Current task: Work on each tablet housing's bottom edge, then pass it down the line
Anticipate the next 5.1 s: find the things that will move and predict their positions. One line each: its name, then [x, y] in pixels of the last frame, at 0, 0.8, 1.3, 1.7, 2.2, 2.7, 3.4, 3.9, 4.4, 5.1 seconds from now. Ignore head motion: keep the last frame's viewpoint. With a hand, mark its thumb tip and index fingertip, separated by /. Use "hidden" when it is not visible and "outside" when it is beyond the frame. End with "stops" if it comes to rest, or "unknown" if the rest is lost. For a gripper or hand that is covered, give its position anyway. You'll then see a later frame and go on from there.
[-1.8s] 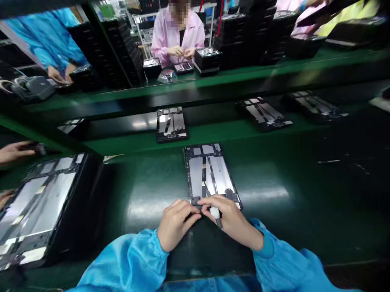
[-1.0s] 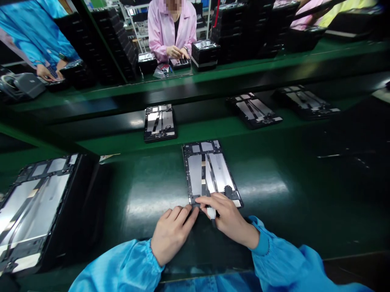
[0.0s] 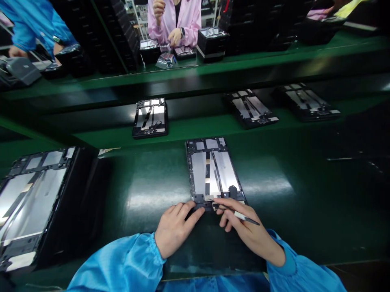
black tweezers with white band: [238, 214] [232, 220] [241, 217] [234, 224] [221, 186] [217, 185] [227, 184] [233, 189] [230, 190] [246, 181]
left hand: [193, 216]/[202, 208] [193, 217]/[200, 211] [210, 255]/[221, 247] [209, 251]/[222, 248] [193, 218]/[199, 213] [194, 216]/[198, 213] [191, 219]/[201, 210] [192, 218]/[201, 210] [193, 217]/[203, 210] [192, 197]/[192, 183]
right hand: [225, 210]/[214, 201] [219, 218]/[211, 214] [226, 220]/[226, 225] [220, 231]/[224, 235] [208, 191]/[213, 193] [205, 191]/[208, 194] [213, 187]/[216, 193] [217, 192]/[221, 197] [218, 192]/[220, 197] [239, 175]/[239, 180]

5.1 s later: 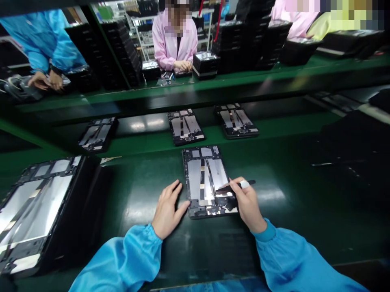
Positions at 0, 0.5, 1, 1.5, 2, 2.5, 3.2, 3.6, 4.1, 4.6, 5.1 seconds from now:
black tweezers with white band: [238, 186] [221, 167] [197, 142] [221, 173] [242, 213] [213, 218] [208, 219] [231, 216] [230, 218] [223, 226] [235, 226]
open tablet housing: [208, 180] [150, 175] [135, 129] [123, 132] stops
open tablet housing: [185, 127] [185, 127] [185, 127] [190, 163] [204, 183] stops
left hand: [189, 202]/[189, 189] [130, 198]/[125, 186] [148, 144]/[143, 140] [177, 190]/[172, 174] [192, 218]/[191, 202] [198, 218]/[196, 219] [186, 224]/[196, 216] [188, 224]/[198, 216] [188, 223]/[198, 216] [186, 223]/[196, 218] [201, 258]/[210, 251]
right hand: [231, 180]/[232, 185] [212, 162]/[202, 160] [194, 141]/[193, 136] [211, 180]/[212, 163] [227, 210]/[223, 195] [203, 214]/[196, 211] [207, 214]/[192, 209] [217, 214]/[205, 206] [218, 214]/[215, 216] [213, 226]/[205, 222] [219, 229]/[219, 233]

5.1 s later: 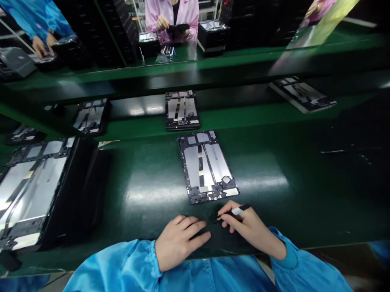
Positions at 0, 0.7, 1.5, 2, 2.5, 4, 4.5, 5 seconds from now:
black tweezers with white band: [235, 211] [236, 192] [210, 176] [210, 176] [225, 181] [239, 170] [228, 163] [243, 162]
open tablet housing: [207, 165] [207, 165] [203, 163] [203, 161] [204, 161] [199, 98] [147, 108] [147, 108]
left hand: [200, 239]/[209, 233] [196, 226]/[207, 223] [189, 209]/[195, 204] [186, 211]/[197, 202] [186, 210]/[197, 202] [196, 131]/[196, 124] unknown
right hand: [220, 213]/[219, 216] [220, 195]/[223, 201] [198, 184]/[203, 186] [199, 183]/[204, 186] [212, 183]/[215, 190] [231, 167]/[226, 168] [220, 160]/[213, 158] [237, 154]/[227, 149]

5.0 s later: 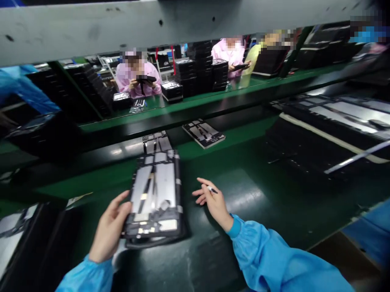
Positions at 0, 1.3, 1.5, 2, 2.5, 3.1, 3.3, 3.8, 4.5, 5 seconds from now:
black tweezers with white band: [210, 189] [191, 232] [189, 235] [188, 233] [202, 234] [210, 226] [204, 235] [211, 236] [211, 235] [186, 205]
open tablet housing: hidden [173, 198] [174, 197] [176, 197] [177, 196] [179, 196] [180, 196] [183, 197] [183, 197] [179, 196]
right hand: [202, 183]/[197, 179] [183, 231]/[173, 227] [184, 230]/[171, 228] [182, 230]/[171, 225] [191, 234]/[184, 231] [199, 226]/[195, 227] [194, 236]/[187, 234] [195, 242]/[195, 245] [197, 243]/[203, 250] [173, 217]/[181, 216]

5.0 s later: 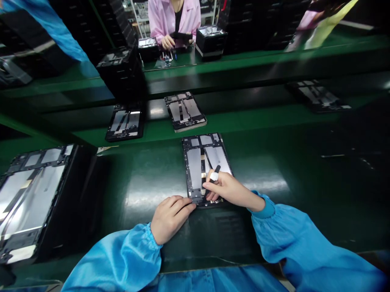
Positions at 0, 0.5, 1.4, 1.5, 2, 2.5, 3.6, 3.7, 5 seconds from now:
black tweezers with white band: [213, 178] [212, 179] [225, 184] [226, 183] [225, 184] [229, 183] [235, 166] [237, 165] [221, 203]
open tablet housing: [207, 167] [207, 166] [207, 166] [207, 166] [208, 165] [208, 166] [199, 105] stops
open tablet housing: [185, 111] [185, 111] [185, 111] [185, 111] [185, 111] [185, 111] [145, 113] [147, 115] [221, 164]
left hand: [190, 210]/[196, 206] [190, 210]/[196, 205] [189, 210]/[199, 204] [189, 209]/[199, 204] [188, 210]/[200, 202] [192, 208]/[203, 202] [133, 115]/[129, 116] [133, 118]/[130, 119] [201, 199]/[203, 201]
right hand: [199, 185]/[205, 186] [199, 186]/[205, 188] [214, 186]/[216, 192] [214, 186]/[216, 192] [214, 186]/[217, 192] [216, 184]/[221, 191] [228, 161]/[220, 159] [229, 161]/[221, 158] [210, 198]/[201, 189]

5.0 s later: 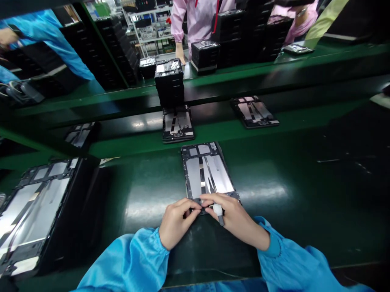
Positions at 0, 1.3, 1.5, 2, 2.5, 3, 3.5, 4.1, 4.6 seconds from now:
black tweezers with white band: [218, 212] [213, 213] [213, 213] [232, 217] [240, 216] [231, 221] [239, 219] [228, 226] [230, 227]
left hand: [199, 208]/[201, 210] [190, 221]/[199, 214] [191, 220]/[201, 213] [192, 220]/[201, 212] [191, 219]/[201, 212] [191, 221]/[200, 212] [189, 220]/[201, 212] [188, 219]/[199, 213] [196, 251]/[207, 247]
right hand: [208, 207]/[198, 198] [210, 210]/[195, 199] [209, 209]/[196, 199] [218, 214]/[214, 211] [226, 213]/[222, 213] [218, 218]/[211, 216] [227, 215]/[221, 215] [216, 224]/[207, 221] [215, 232]/[217, 235]

